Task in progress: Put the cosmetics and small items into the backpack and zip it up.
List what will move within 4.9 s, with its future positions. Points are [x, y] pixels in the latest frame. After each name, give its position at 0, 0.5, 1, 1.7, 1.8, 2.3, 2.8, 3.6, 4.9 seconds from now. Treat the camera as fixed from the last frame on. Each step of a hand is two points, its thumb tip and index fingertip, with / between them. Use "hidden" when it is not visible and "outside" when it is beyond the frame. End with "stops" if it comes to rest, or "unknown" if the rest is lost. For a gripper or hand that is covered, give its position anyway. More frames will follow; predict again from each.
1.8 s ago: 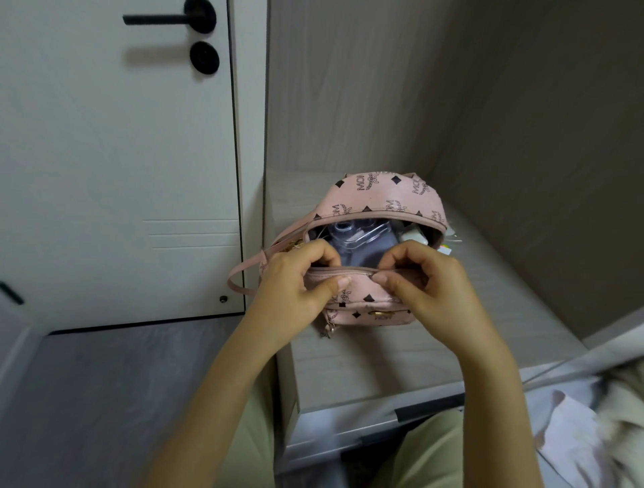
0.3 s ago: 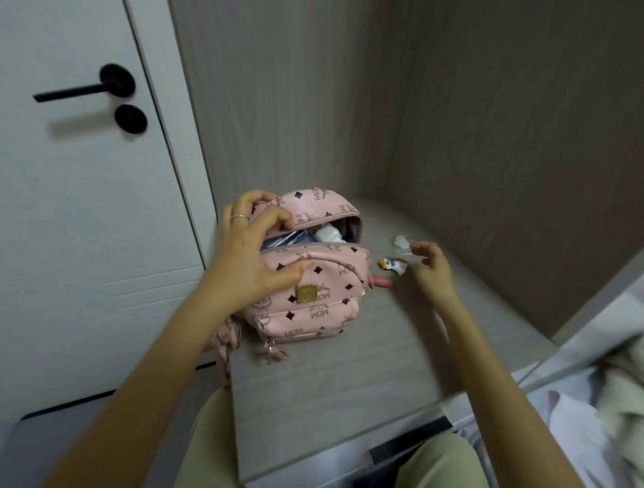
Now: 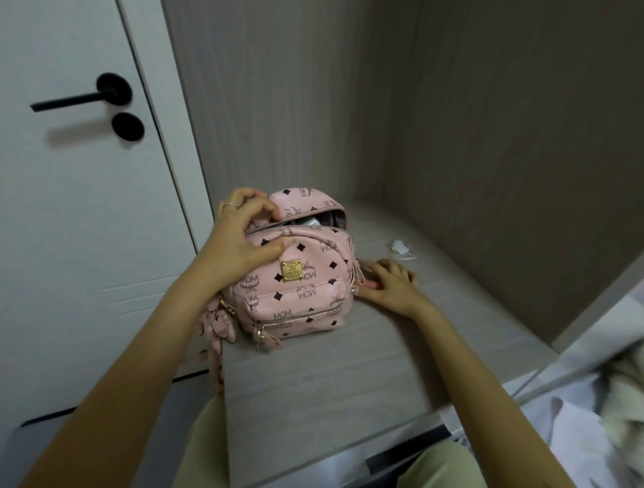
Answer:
pink patterned mini backpack: [292, 264] [292, 267] [294, 281] [294, 292] [294, 294] [290, 293] [296, 289] [286, 293] [282, 300]
pink lip gloss tube: [370, 285] [387, 250] [391, 244] [385, 236] [362, 240] [328, 267] [342, 252] [269, 306] [261, 306]
clear packet with white charm: [401, 249] [398, 244] [377, 249] [327, 261] [317, 267] [293, 286] [301, 289] hidden hidden
left hand: [290, 243]/[281, 221] [290, 252]/[281, 226] [297, 295]/[283, 259] [307, 344]/[295, 246] [304, 350]/[293, 247] [281, 279]/[286, 243] [290, 286]/[287, 240] [258, 282]/[272, 246] [304, 370]/[298, 271]
right hand: [353, 289]/[360, 265] [393, 260]/[402, 254] [395, 249]/[399, 248] [356, 252]/[352, 254] [338, 258]/[339, 261] [330, 263]/[324, 259] [332, 259]/[345, 263] [311, 289]/[292, 272] [296, 271]/[345, 261]

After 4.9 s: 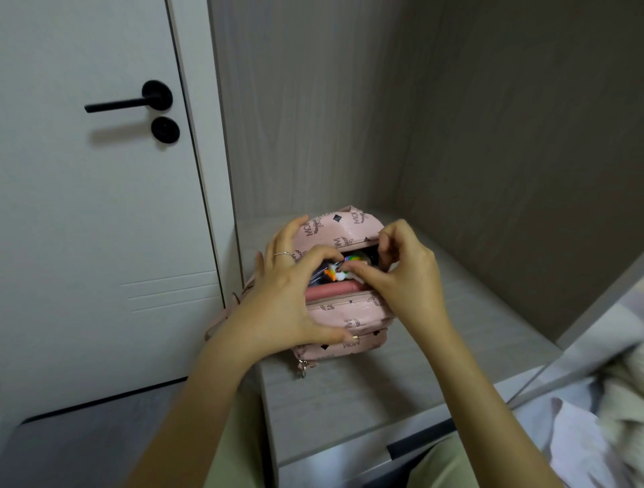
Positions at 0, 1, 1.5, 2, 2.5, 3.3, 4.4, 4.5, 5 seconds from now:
small white rainbow figurine: [344, 269] [359, 263] [359, 260] [359, 255] [352, 272] [348, 261] [368, 263] [370, 259] [369, 256]
left hand: [355, 346]/[346, 262] [358, 329]/[353, 265] [350, 306]/[347, 264] [346, 301]/[346, 259] [339, 319]/[345, 257] [330, 305]/[340, 266] [362, 274]/[347, 275] [364, 268]/[350, 270] [364, 255]/[354, 264]
right hand: [344, 262]/[387, 255] [378, 282]/[376, 268] [416, 263]/[399, 264] [401, 281]/[403, 288] [419, 276]/[419, 286] [418, 265]/[417, 276] [399, 266]/[412, 285] [402, 265]/[407, 282] [391, 257]/[401, 284]

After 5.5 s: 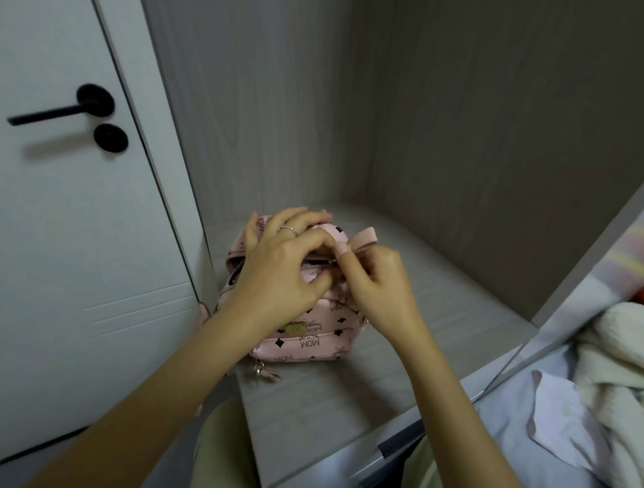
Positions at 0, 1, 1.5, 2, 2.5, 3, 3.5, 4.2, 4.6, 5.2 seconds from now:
pink patterned mini backpack: [300, 292] [291, 293] [290, 290] [283, 289] [278, 286] [272, 292] [273, 296] [270, 299] [273, 298] [283, 299]
left hand: [335, 268]/[334, 256] [307, 248]/[317, 227] [264, 251]/[263, 243] [257, 243]/[259, 243] [235, 237]/[251, 230] [210, 255]/[224, 261] [206, 239]/[224, 251] [199, 286]/[221, 274] [226, 296]/[241, 277] [236, 297]/[243, 294]
right hand: [337, 244]/[346, 277] [316, 270]/[325, 257] [311, 256]/[316, 257] [277, 271]/[300, 224] [252, 297]/[277, 251] [247, 308]/[273, 267] [205, 313]/[245, 222] [240, 276]/[245, 267] [242, 271]/[246, 265] [273, 271]/[264, 266]

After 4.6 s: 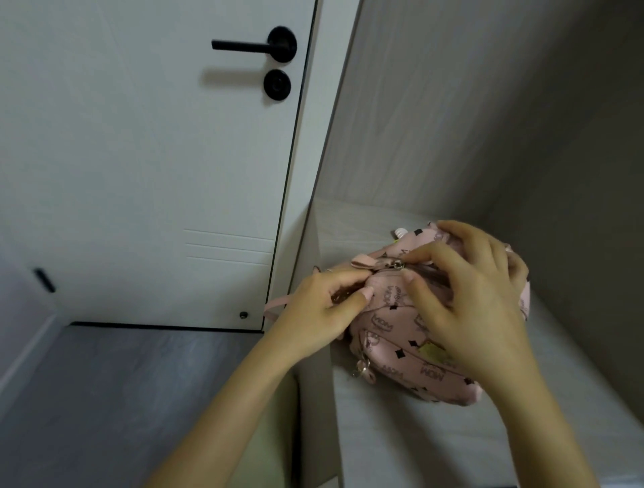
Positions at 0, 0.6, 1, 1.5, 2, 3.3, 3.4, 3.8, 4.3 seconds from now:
pink patterned mini backpack: [428, 314] [441, 320] [445, 333] [445, 332] [443, 328] [431, 333] [434, 335] [435, 336] [455, 347]
left hand: [375, 290]/[388, 275] [385, 296]/[387, 293] [418, 295]/[390, 296] [402, 298]/[396, 296] [386, 275]/[383, 299] [356, 296]/[352, 312] [373, 294]/[365, 316] [365, 298]/[354, 321] [447, 422]/[393, 278]
right hand: [410, 274]/[408, 267] [450, 290]/[430, 277] [454, 312]/[432, 290] [450, 312]/[432, 292] [450, 310]/[431, 292] [448, 297]/[427, 288] [449, 298]/[430, 288] [447, 296]/[428, 291] [435, 406]/[536, 319]

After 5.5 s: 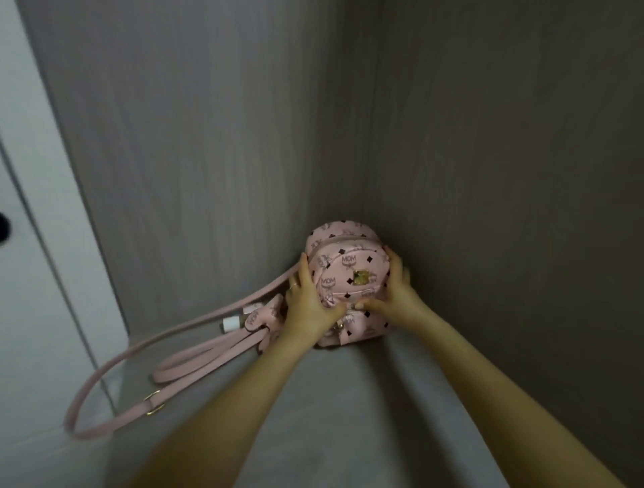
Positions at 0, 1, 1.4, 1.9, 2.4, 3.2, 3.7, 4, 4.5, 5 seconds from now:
pink patterned mini backpack: [347, 282] [345, 264] [344, 296] [303, 352] [294, 342] [310, 336] [291, 325] [296, 326] stops
pale pink nail polish with long slim cap: [253, 309] [253, 309] [253, 309] [253, 309] [253, 309] [253, 309] [274, 309] [279, 319] [283, 297] [331, 334]
olive nail polish with white cap: [234, 323] [234, 323] [234, 323] [234, 323] [234, 323] [234, 323] hidden hidden hidden [277, 320]
left hand: [357, 302]/[303, 251] [345, 284]/[306, 247] [338, 343]/[292, 283] [223, 402]/[249, 370] [225, 347]/[231, 369] [268, 345]/[289, 299] [233, 301]/[258, 281] [242, 315]/[270, 296] [263, 289]/[268, 283] [264, 314]/[294, 296]
right hand: [355, 305]/[387, 246] [351, 287]/[380, 241] [352, 342]/[386, 266] [337, 400]/[341, 296] [306, 378]/[301, 315] [398, 310]/[399, 339] [325, 314]/[319, 296] [320, 327]/[326, 282] [318, 325]/[324, 280] [313, 320]/[321, 280]

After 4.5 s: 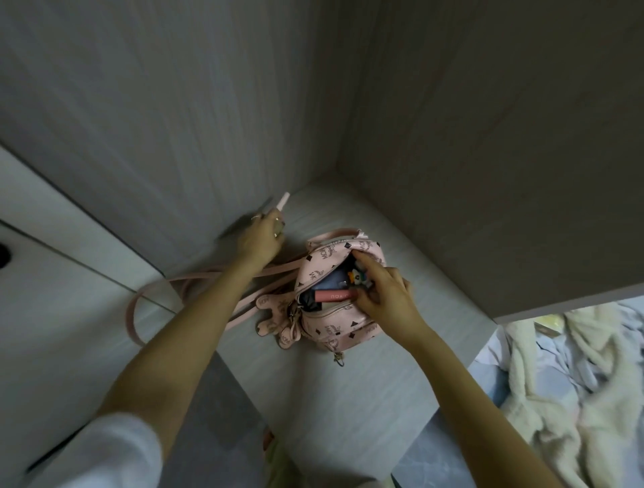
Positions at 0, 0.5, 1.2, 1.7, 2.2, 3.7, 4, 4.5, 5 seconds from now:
pink patterned mini backpack: [339, 292] [346, 295] [341, 295] [341, 298] [350, 300] [350, 295] [349, 298] stops
pale pink nail polish with long slim cap: [279, 206] [351, 269] [337, 277] [347, 274] [350, 274] hidden [329, 281] hidden hidden
olive nail polish with white cap: hidden [333, 296] [305, 298] [316, 304] [325, 310] [325, 305] [313, 293] [356, 291] [356, 294]
left hand: [281, 232]/[282, 222] [327, 299]/[344, 282] [319, 302]/[322, 281] [327, 310]/[347, 276] [327, 316]/[343, 281] [329, 311]/[341, 280] [317, 303]/[311, 283] [347, 298]/[347, 291] [339, 303]/[346, 282]
right hand: [356, 289]/[353, 250] [357, 293]/[354, 255] [370, 271]/[363, 256] [375, 268]/[373, 263] [375, 267]/[373, 236] [375, 256]/[375, 236] [372, 297]/[360, 284] [378, 306]/[377, 294] [362, 294]/[360, 277]

